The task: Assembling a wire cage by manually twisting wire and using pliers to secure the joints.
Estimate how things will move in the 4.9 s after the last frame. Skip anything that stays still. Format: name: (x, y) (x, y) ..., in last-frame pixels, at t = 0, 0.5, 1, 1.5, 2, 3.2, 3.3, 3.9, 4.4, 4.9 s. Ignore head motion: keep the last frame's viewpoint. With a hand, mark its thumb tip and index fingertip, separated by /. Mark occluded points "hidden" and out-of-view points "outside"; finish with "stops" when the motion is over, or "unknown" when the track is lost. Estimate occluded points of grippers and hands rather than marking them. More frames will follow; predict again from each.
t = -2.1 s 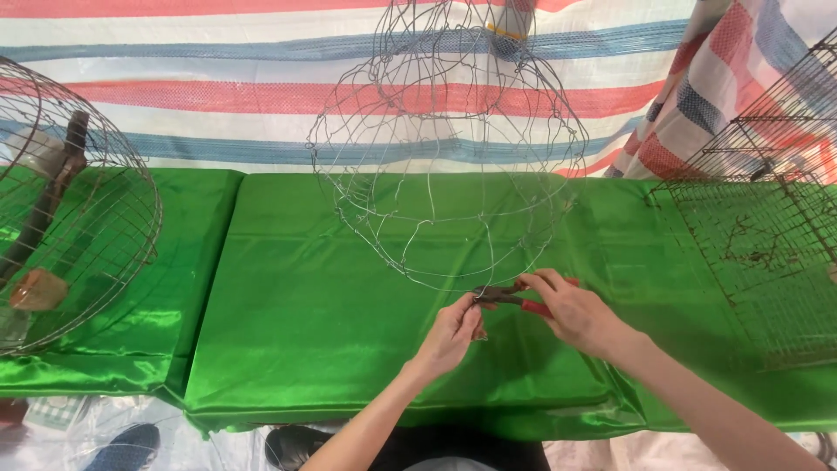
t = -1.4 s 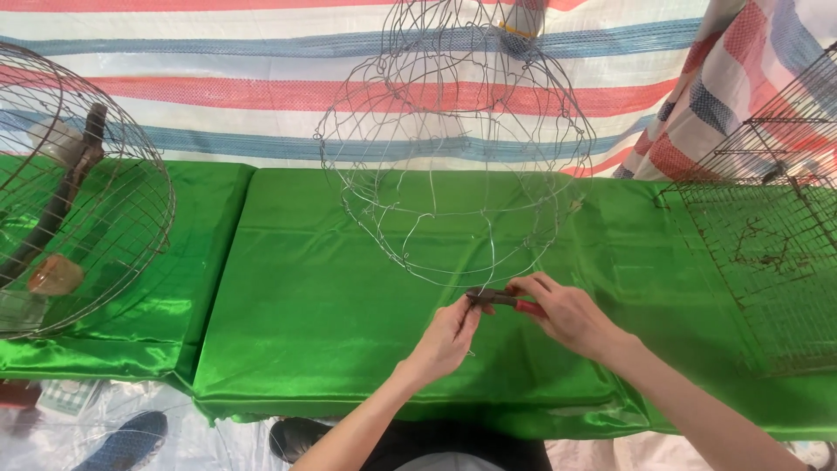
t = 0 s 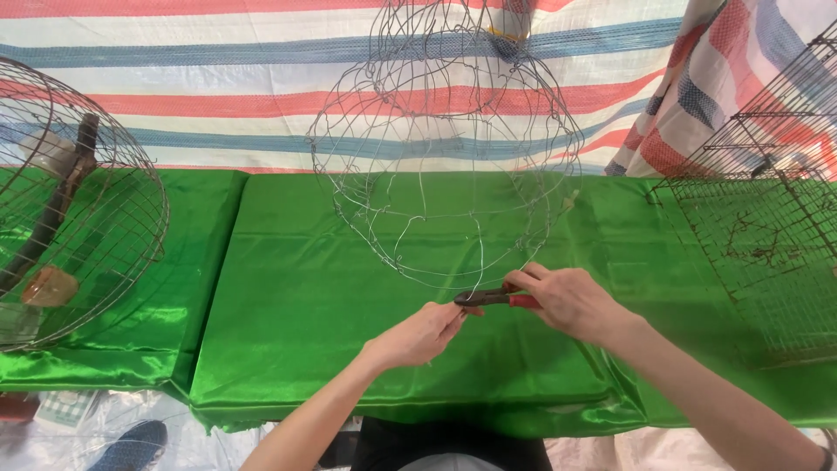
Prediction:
red-handled pliers: (507, 297) (500, 298) (533, 318) (526, 338) (532, 333) (551, 313) (554, 319) (605, 293) (612, 297) (612, 297)
unfinished silver wire cage: (446, 157) (445, 152) (444, 156) (444, 160) (444, 152) (449, 139) stops
left hand: (458, 317)/(462, 332) (451, 313)/(458, 317) (464, 317)/(487, 314) (478, 320)/(490, 322) (489, 308)/(499, 312) (511, 298)/(528, 284) (509, 299)/(525, 277) (494, 291)/(508, 289) (495, 288)/(506, 282) (489, 286)/(493, 277)
right hand: (518, 302)/(510, 282) (515, 305)/(503, 290) (548, 341)/(540, 308) (527, 352)/(534, 336) (531, 347)/(546, 357) (555, 339)/(563, 327) (564, 345)/(568, 327) (600, 314)/(611, 289) (508, 268)/(514, 268) (505, 274)/(507, 274)

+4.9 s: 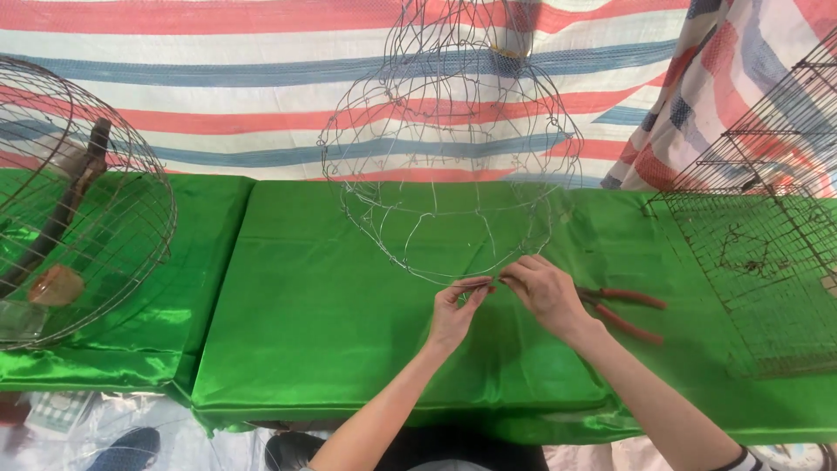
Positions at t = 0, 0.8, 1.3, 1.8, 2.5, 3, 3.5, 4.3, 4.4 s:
unfinished silver wire cage: (451, 149) (451, 137) (452, 135) (450, 134) (451, 124) (450, 122) (449, 120) (454, 116) (454, 115)
left hand: (490, 290)/(493, 281) (488, 277)/(484, 268) (489, 279)/(483, 269) (485, 275)/(478, 268) (470, 264)/(474, 256) (473, 260)/(478, 250) (474, 253)/(480, 244) (462, 246)/(465, 242) (457, 233)/(459, 237)
right hand: (505, 278)/(507, 278) (493, 270)/(492, 269) (491, 270)/(493, 272) (489, 266)/(492, 271) (492, 243)/(496, 244) (490, 240)/(493, 242) (488, 241)/(491, 241) (493, 220)/(496, 222) (492, 218)/(495, 219)

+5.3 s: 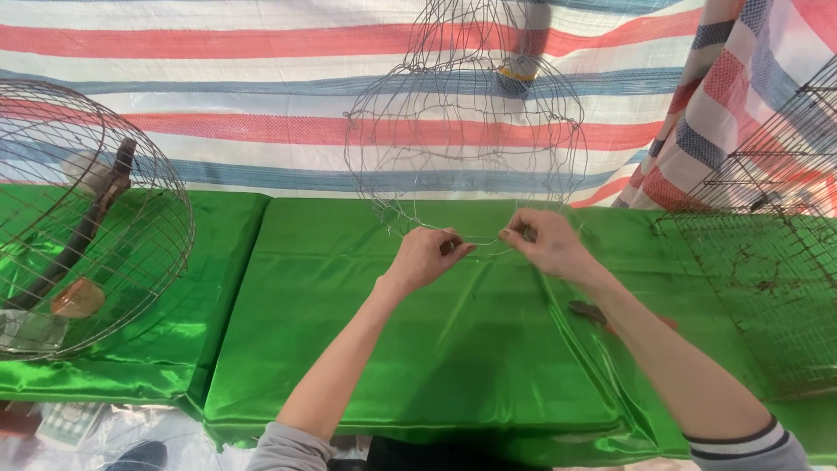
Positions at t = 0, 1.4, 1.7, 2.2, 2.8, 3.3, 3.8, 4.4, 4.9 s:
left hand: (471, 246)/(461, 250) (484, 212)/(483, 184) (468, 251)/(451, 221) (478, 253)/(485, 257) (472, 257)/(479, 256) (470, 258)/(476, 253) (468, 256)/(474, 247) (471, 231)/(458, 205) (476, 195)/(476, 201)
right hand: (509, 237)/(510, 241) (500, 245)/(503, 248) (499, 258)/(499, 264) (498, 262)/(502, 264) (494, 260)/(497, 263) (496, 257)/(495, 262) (492, 256)/(493, 259) (500, 255)/(492, 256) (496, 242)/(493, 259)

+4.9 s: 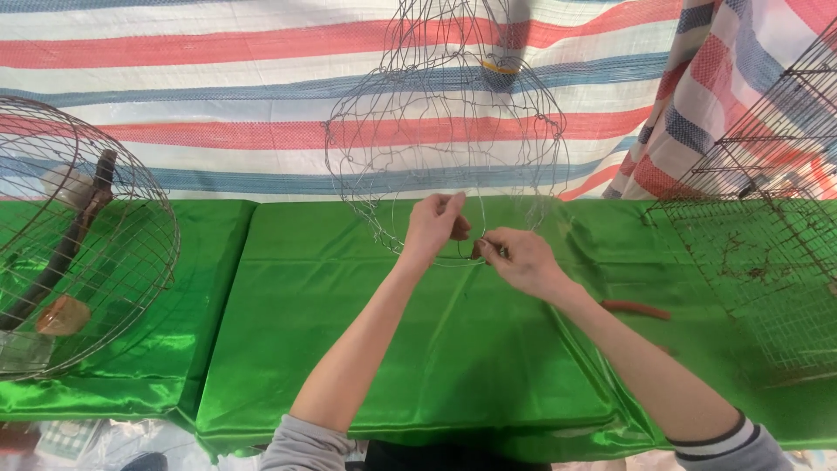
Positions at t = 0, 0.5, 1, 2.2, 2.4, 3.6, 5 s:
left hand: (460, 195)/(460, 201) (456, 199)/(471, 202) (452, 200)/(468, 201) (462, 231)/(474, 236) (470, 269)/(494, 264) (470, 329)/(488, 297) (446, 251)/(462, 249)
right hand: (481, 242)/(480, 259) (476, 241)/(480, 259) (473, 235)/(473, 256) (472, 232)/(468, 256) (472, 240)/(474, 254) (467, 259)/(455, 257) (475, 177)/(452, 184)

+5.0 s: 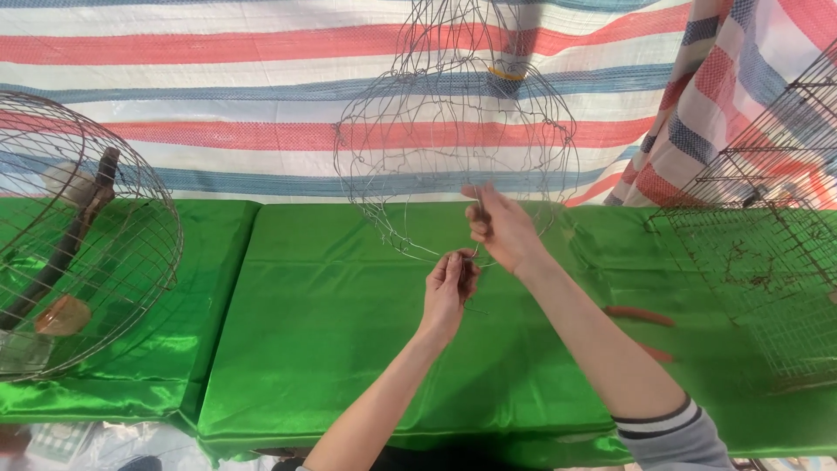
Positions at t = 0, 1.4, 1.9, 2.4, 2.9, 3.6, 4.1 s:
left hand: (455, 255)/(471, 254) (464, 280)/(480, 282) (468, 281)/(473, 282) (460, 261)/(478, 271) (476, 281)/(485, 263) (478, 280)/(480, 269) (475, 281)/(479, 271)
right hand: (487, 182)/(463, 189) (465, 239)/(480, 270) (466, 234)/(487, 266) (465, 233)/(473, 270) (469, 248)/(461, 247) (485, 237)/(480, 220) (481, 239)/(460, 165)

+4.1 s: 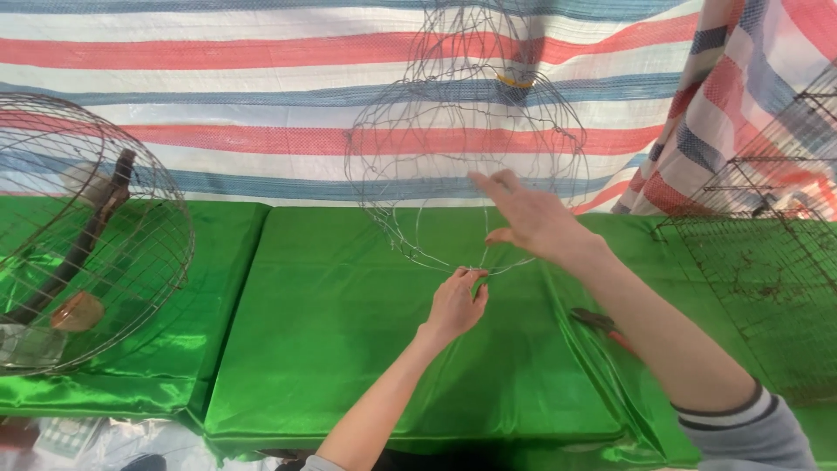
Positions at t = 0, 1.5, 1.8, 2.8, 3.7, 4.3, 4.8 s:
left hand: (483, 288)/(487, 278) (489, 284)/(483, 291) (487, 285)/(482, 291) (486, 279)/(482, 285) (481, 275)/(480, 269) (495, 280)/(493, 293) (463, 294)/(467, 292)
right hand: (491, 245)/(471, 172) (492, 271)/(493, 241) (495, 276)/(494, 240) (519, 217)/(517, 209) (475, 274)/(473, 265) (485, 253)/(482, 263) (473, 261)/(473, 273)

